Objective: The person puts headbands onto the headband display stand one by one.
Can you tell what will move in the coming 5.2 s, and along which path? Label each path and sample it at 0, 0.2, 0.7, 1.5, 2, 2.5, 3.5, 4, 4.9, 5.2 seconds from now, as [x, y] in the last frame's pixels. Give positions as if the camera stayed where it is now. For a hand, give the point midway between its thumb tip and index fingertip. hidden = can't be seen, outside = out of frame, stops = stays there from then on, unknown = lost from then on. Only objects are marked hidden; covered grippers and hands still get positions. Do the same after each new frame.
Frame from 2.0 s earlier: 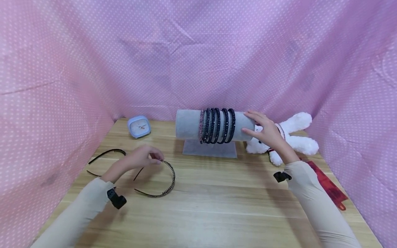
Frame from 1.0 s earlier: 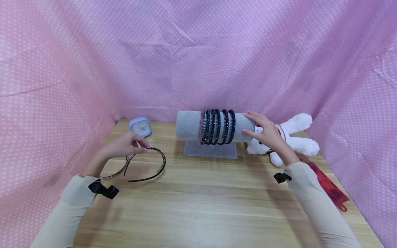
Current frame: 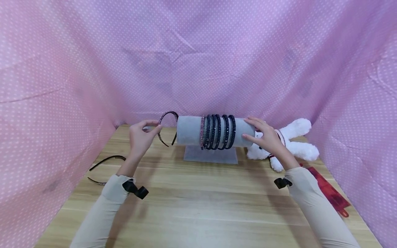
pink beaded black toothed headband: [168, 127] [169, 126] [180, 124] [180, 126] [179, 130] [180, 132] [195, 132] [198, 132] stops
left hand: [157, 124] [161, 123] [175, 124] [179, 122] [181, 123] [182, 125] [196, 127] [200, 127] [194, 125] [173, 131]

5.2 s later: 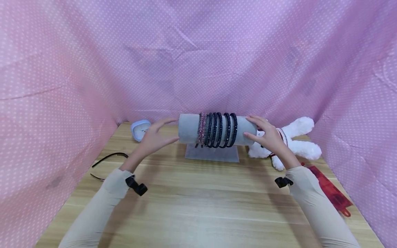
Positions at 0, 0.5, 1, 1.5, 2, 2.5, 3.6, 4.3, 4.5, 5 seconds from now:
pale pink beaded black headband: [110, 166] [110, 166] [110, 166] [115, 166] [116, 166] [132, 159] [177, 130] [182, 128] stops
left hand: [174, 128] [138, 150] [126, 163] [124, 166] [124, 165] [139, 157] [175, 120] [181, 118] stops

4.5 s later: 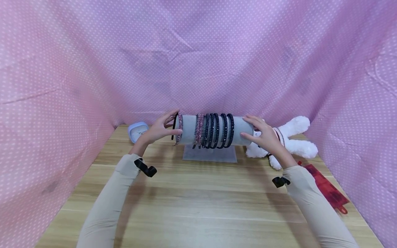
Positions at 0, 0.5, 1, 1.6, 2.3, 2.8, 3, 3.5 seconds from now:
pale pink beaded black headband: [178, 129] [179, 129] [181, 130] [183, 130] [188, 130] [193, 131] stops
left hand: [178, 119] [177, 121] [179, 122] [183, 123] [189, 124] [194, 124] stops

